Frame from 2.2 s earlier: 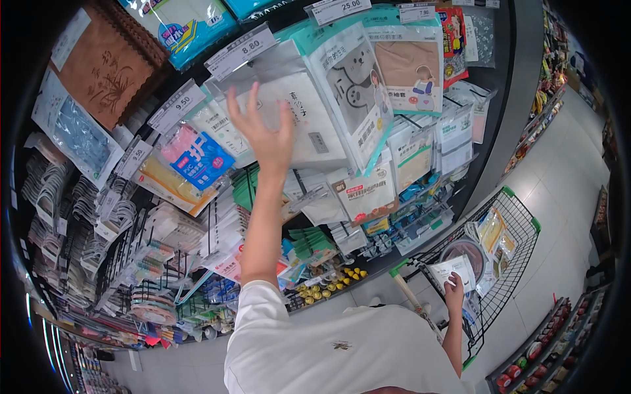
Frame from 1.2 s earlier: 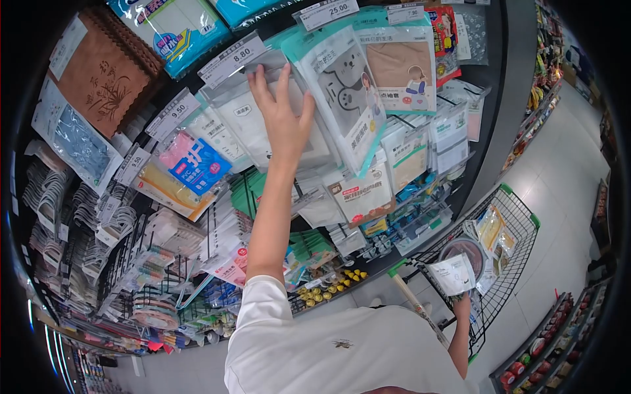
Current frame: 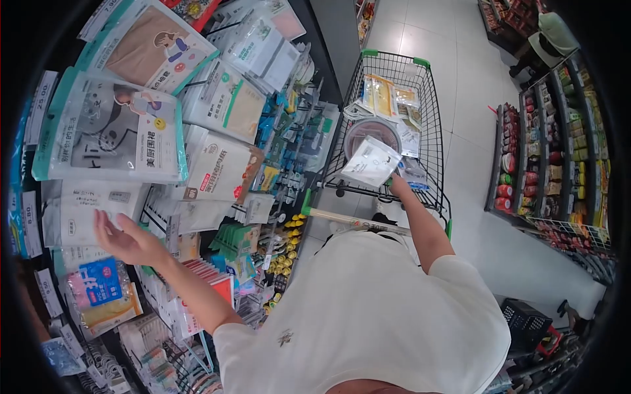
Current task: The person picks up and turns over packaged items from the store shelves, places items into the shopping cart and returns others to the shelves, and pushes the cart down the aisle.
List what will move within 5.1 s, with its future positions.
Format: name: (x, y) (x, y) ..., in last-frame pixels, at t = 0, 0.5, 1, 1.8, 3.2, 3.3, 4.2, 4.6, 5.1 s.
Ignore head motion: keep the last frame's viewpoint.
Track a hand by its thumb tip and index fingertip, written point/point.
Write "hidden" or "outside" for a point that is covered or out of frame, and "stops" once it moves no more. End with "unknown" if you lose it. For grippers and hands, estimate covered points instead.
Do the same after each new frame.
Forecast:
white cloth in clear packet: (372, 162) (371, 161) (367, 158) (294, 165) (101, 214) (96, 216) (93, 205) stops
left hand: (117, 215)/(101, 214) (259, 224)/(253, 214) (300, 212)/(296, 201) (271, 192)/(284, 195) (55, 241)/(56, 232) (50, 242)/(51, 233) (53, 238)/(54, 236) (54, 238)/(53, 245) (61, 243)/(54, 253)
right hand: (391, 186)/(391, 176) (382, 186)/(375, 181) (378, 158)/(379, 155) (301, 214)/(293, 199) (262, 223)/(248, 181) (266, 220)/(255, 176) (278, 207)/(273, 165) (284, 203)/(279, 162) (314, 190)/(311, 156)

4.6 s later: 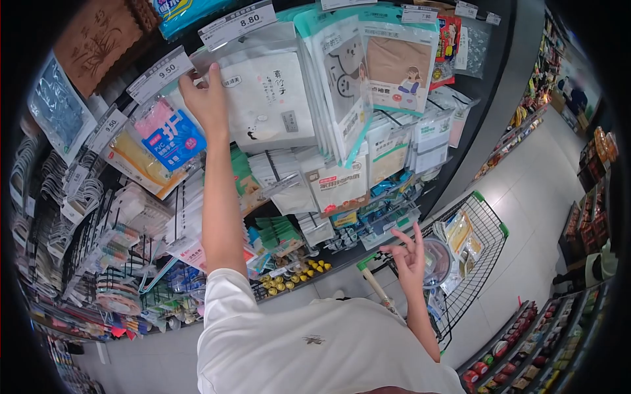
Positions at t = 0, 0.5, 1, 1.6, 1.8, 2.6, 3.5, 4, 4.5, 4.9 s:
shopping cart with green trim: (447, 257) (447, 257) (447, 257) (447, 257) (450, 268) (437, 274) (415, 297) (394, 312) (364, 323) (348, 331)
left hand: (216, 64)/(200, 66) (214, 75)/(192, 69) (287, 132)/(278, 114) (390, 275)/(393, 263) (388, 276)/(394, 264) (374, 281)/(379, 274) (344, 294)/(348, 289) (316, 310)/(320, 307) (287, 325)/(290, 320) (271, 331)/(271, 324)
right hand: (396, 249)/(414, 223) (408, 257)/(424, 236) (413, 295)/(415, 292) (417, 300)/(421, 298) (418, 309)/(424, 308) (417, 337)/(426, 334) (388, 359)/(399, 355) (362, 374)/(372, 371) (333, 387)/(343, 383) (320, 390)/(329, 388)

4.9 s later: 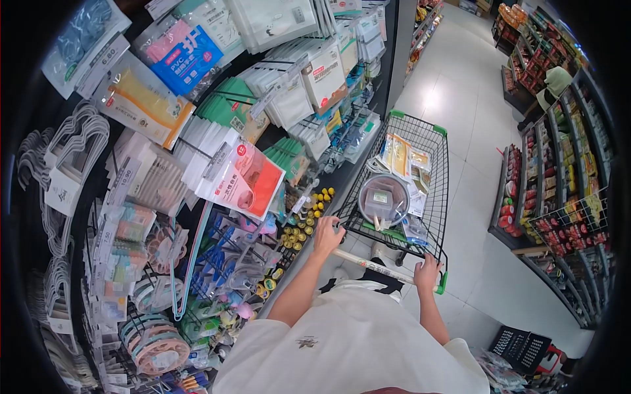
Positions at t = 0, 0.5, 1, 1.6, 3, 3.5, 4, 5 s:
shopping cart with green trim: (399, 190) (395, 199) (395, 196) (395, 199) (394, 200) (399, 199) (403, 198) (408, 213)
left hand: (341, 228)/(337, 220) (331, 240)/(327, 230) (293, 261)/(283, 250) (276, 290)/(267, 281) (305, 251)/(298, 241) (362, 220)/(354, 207) (370, 232)/(364, 221) (376, 250)/(369, 242)
right hand: (421, 263)/(425, 254) (418, 267)/(423, 258) (418, 266)/(423, 257) (418, 267)/(422, 258) (419, 268)/(423, 259) (417, 270)/(422, 260) (418, 274)/(422, 263) (421, 288)/(425, 278)

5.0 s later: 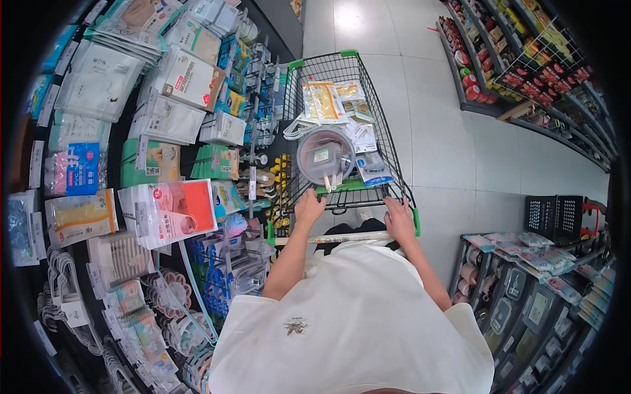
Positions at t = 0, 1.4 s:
shopping cart with green trim: (338, 144) (359, 226)
left hand: (323, 199)/(314, 195) (341, 270)/(333, 264)
right hand: (389, 214)/(387, 201) (399, 289)/(400, 280)

